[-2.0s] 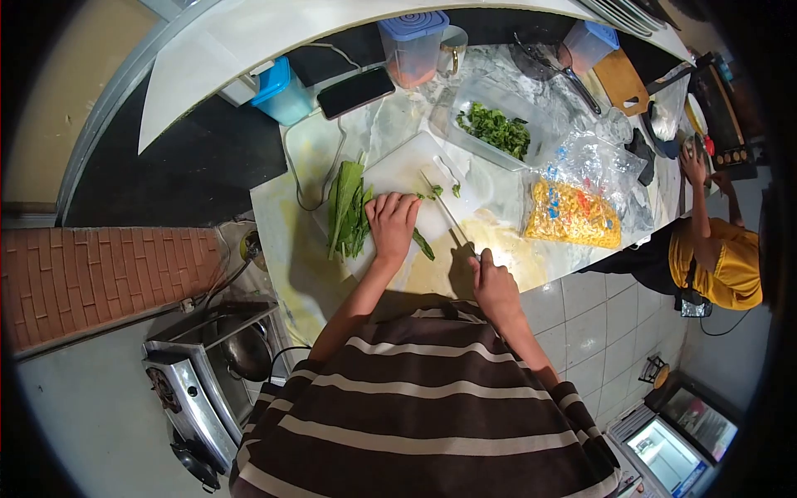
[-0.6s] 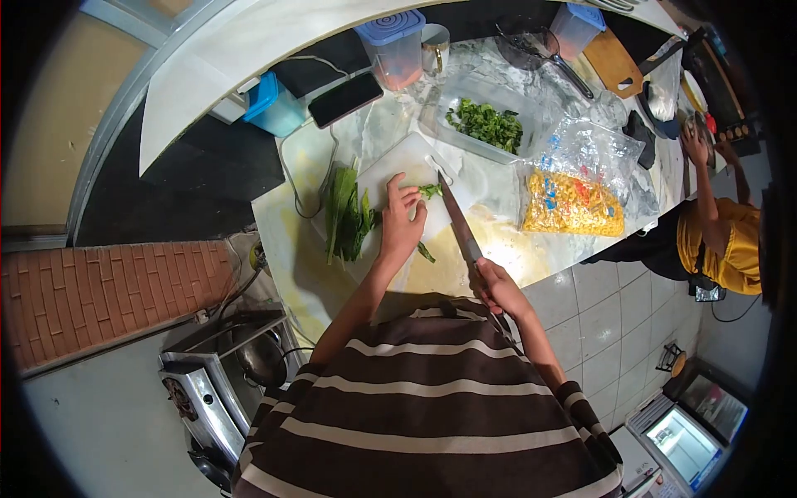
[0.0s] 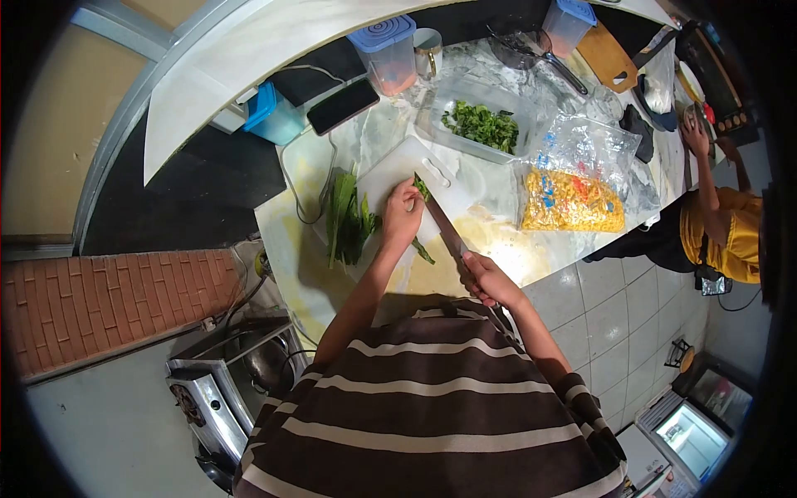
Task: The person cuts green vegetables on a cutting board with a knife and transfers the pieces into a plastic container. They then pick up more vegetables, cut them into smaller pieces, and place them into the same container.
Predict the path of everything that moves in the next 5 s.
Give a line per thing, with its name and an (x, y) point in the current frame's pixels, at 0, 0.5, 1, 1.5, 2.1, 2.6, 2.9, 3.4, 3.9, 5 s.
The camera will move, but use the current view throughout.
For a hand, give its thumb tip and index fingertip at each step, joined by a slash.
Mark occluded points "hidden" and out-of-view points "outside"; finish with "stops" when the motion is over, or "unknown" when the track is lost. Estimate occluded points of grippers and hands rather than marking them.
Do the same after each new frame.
kitchen knife: (453, 242) (490, 219) (542, 176) (464, 240) (462, 242) (447, 235) (448, 235) (438, 225) stops
chopped green vegetable pieces: (421, 188) (463, 148) hidden hidden hidden hidden hidden hidden hidden hidden
green vegetable stalk: (422, 251) (422, 251) (422, 251) (411, 238) (409, 205) (406, 200) (405, 200) (403, 196) (400, 201) (401, 207)
left hand: (421, 197)/(414, 181) (458, 158)/(455, 137) (436, 149)/(434, 135) (418, 237)/(401, 228) (410, 214)/(406, 206) (409, 215)/(411, 205) (408, 215)/(409, 203) (407, 212)/(407, 203) (405, 215)/(405, 207) (406, 219)/(404, 207)
right hand: (467, 253)/(466, 274) (502, 240)/(490, 252) (552, 209)/(559, 216) (484, 261)/(482, 277) (474, 268)/(480, 273) (467, 265)/(480, 266) (466, 264)/(478, 262) (453, 250)/(468, 250) (462, 253)/(476, 253) (460, 259)/(476, 258)

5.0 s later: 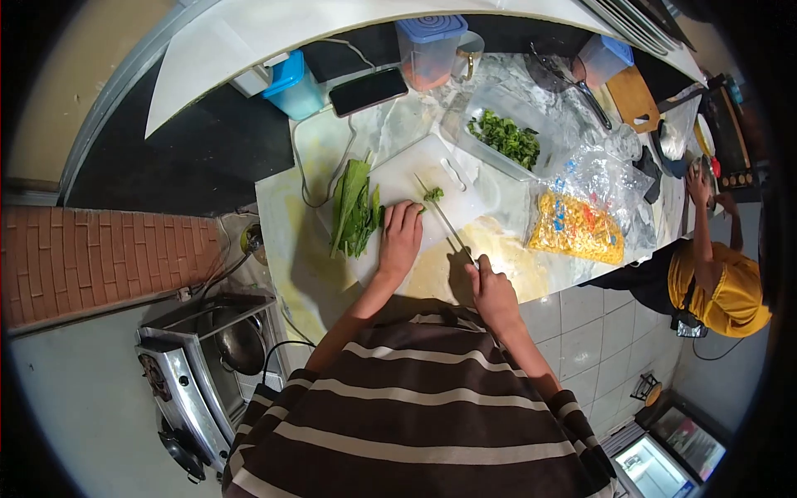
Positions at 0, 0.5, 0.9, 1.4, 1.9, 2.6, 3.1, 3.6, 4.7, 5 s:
kitchen knife: (455, 233) (452, 240) (446, 246) (446, 230) (478, 230) (481, 239) (553, 183) (467, 251) (497, 257) (499, 266)
green vegetable stalk: (421, 207) (420, 209) (413, 214) (411, 214) (439, 194) (468, 172) hidden hidden hidden hidden
left hand: (419, 219)/(420, 207) (413, 217)/(411, 208) (415, 214)/(407, 207) (416, 214)/(409, 204) (433, 205)/(430, 177) (454, 180)/(459, 163) (462, 162)/(455, 142) (433, 215)/(430, 194) (431, 202)/(429, 199) (435, 184)/(434, 180)
right hand: (469, 269)/(482, 269) (467, 275)/(476, 274) (460, 278)/(470, 277) (460, 261)/(474, 259) (489, 252)/(490, 252) (495, 254)/(481, 274) (559, 210)/(564, 216) (486, 271)/(474, 278) (511, 281)/(503, 301) (513, 290)/(507, 309)

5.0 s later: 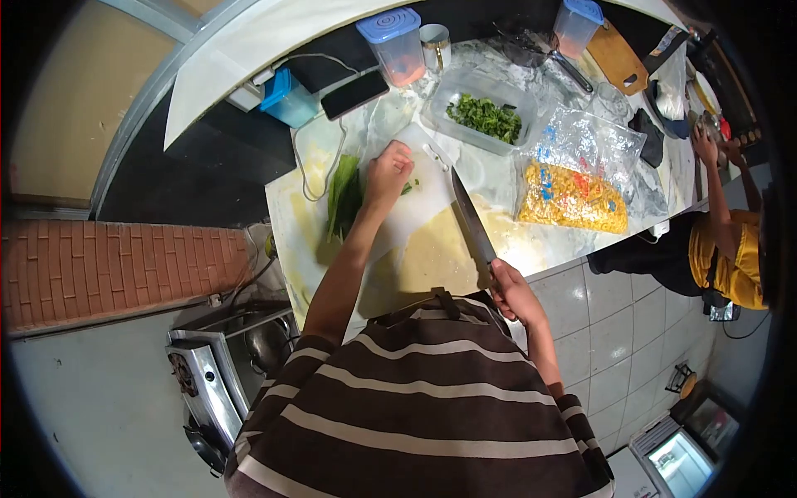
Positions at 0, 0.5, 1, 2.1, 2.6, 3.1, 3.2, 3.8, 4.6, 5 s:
kitchen knife: (479, 237) (480, 237) (483, 226) (484, 235) (478, 224) (446, 222) (449, 218) (445, 217) (446, 211) (438, 216)
green vegetable stalk: hidden hidden hidden hidden (393, 188) (402, 181) (405, 175) (403, 176) (397, 175) (394, 180)
left hand: (413, 166)/(412, 163) (417, 184)/(413, 183) (434, 157)/(434, 157) (467, 89)/(467, 85) (423, 123)/(416, 105) (402, 190)/(405, 181) (406, 187)/(407, 179) (408, 189)/(408, 185) (401, 191)/(402, 182) (397, 190)/(394, 183)
right hand: (496, 260)/(494, 281) (495, 259)/(492, 281) (497, 250)/(493, 271) (496, 258)/(489, 275) (485, 246)/(481, 264) (459, 248)/(460, 255) (459, 247)/(462, 254) (460, 245)/(472, 244) (460, 237)/(473, 236) (453, 242)/(464, 239)

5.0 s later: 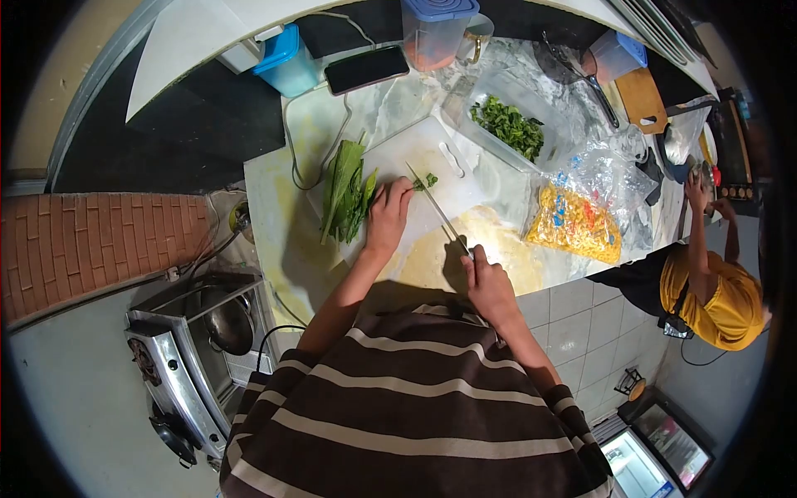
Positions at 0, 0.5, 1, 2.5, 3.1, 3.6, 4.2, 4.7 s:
kitchen knife: (452, 229) (448, 227) (451, 220) (445, 234) (438, 224) (477, 213) (454, 227) (544, 188)
green vegetable stalk: (415, 187) (409, 189) (411, 192) (413, 193) (410, 190) (423, 179) (430, 174) (535, 125)
left hand: (409, 193)/(408, 185) (408, 194)/(404, 185) (406, 200)/(408, 190) (408, 197)/(407, 190) (406, 201)/(406, 196) (412, 201)/(409, 182) (429, 190)/(416, 167) (534, 131)/(527, 104)
right hand: (466, 261)/(476, 257) (462, 258)/(474, 256) (463, 251)/(476, 251) (458, 266)/(469, 266) (452, 254)/(465, 253) (485, 239)/(489, 242) (468, 249)/(460, 262) (551, 215)/(547, 214)

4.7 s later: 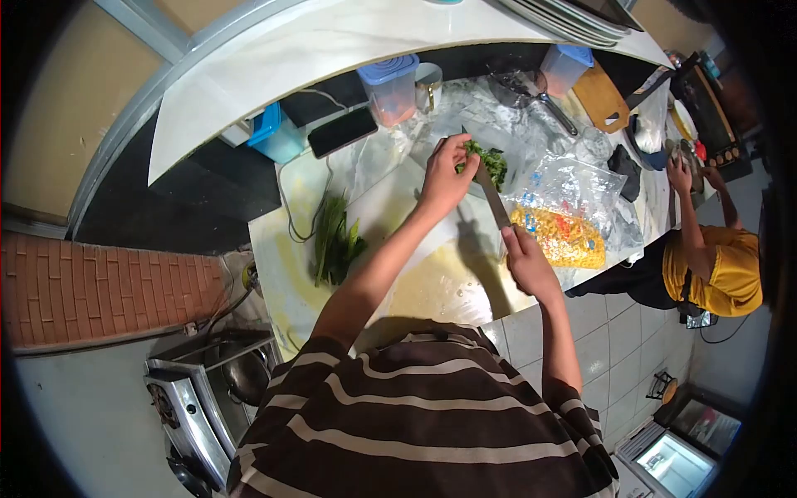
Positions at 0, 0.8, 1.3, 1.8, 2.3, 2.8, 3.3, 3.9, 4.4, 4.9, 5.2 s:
kitchen knife: (498, 209) (488, 230) (475, 259) (496, 261) (481, 256) (481, 265) (475, 265) (449, 261) (445, 259) (429, 263) (427, 262)
short green vegetable stalk: hidden hidden hidden hidden hidden hidden hidden (353, 244) (380, 220) (395, 224) (394, 224)
left hand: (477, 160)/(469, 137) (403, 232)/(415, 198) (418, 189)/(419, 184) (434, 139)/(431, 132) (415, 189)/(415, 185) (415, 172)/(412, 168) (363, 180)/(361, 167) (354, 253)/(347, 243) (378, 229)/(375, 225) (390, 231)/(393, 224) (390, 228)/(386, 221)
right hand: (506, 231)/(509, 232) (497, 261)/(500, 265) (483, 289)/(486, 297) (500, 292)/(497, 302) (488, 289)/(487, 300) (488, 294)/(487, 307) (482, 295)/(476, 301) (459, 290)/(458, 299) (454, 287)/(454, 292) (439, 290)/(450, 292) (438, 292)/(449, 292)

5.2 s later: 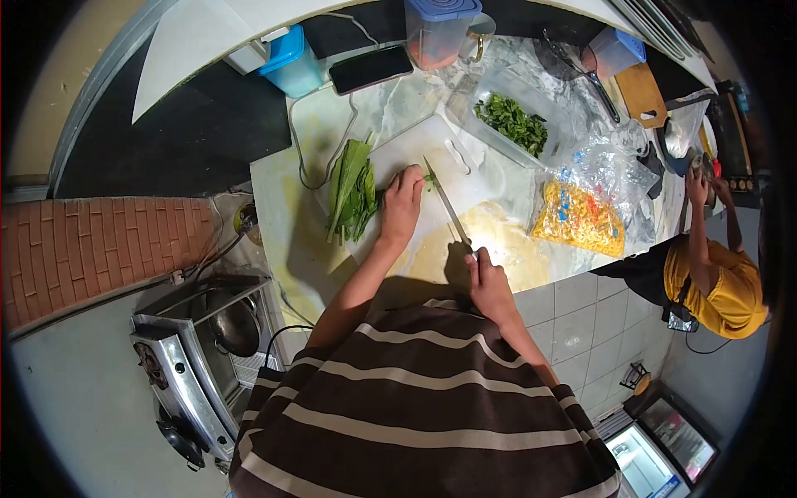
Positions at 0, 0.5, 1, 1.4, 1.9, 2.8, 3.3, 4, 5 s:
kitchen knife: (458, 225) (453, 219) (464, 223) (454, 224) (533, 197) (458, 236) (541, 226) (557, 240) (508, 233)
short green vegetable stalk: (427, 178) (427, 176) (425, 170) (429, 167) (520, 117) hidden hidden hidden hidden
left hand: (421, 182)/(419, 174) (421, 183)/(418, 178) (413, 180)/(412, 169) (422, 175)/(419, 161) (526, 124)/(523, 113) (423, 199)/(392, 181) (551, 115)/(529, 108) (496, 163)/(495, 156) (376, 210)/(365, 206)
right hand: (469, 259)/(478, 261) (465, 250)/(475, 252) (473, 247)/(477, 243) (462, 243)/(452, 246) (535, 227)/(531, 227) (475, 256)/(471, 277) (550, 256)/(536, 272) (560, 270)/(546, 284) (518, 259)/(505, 272)

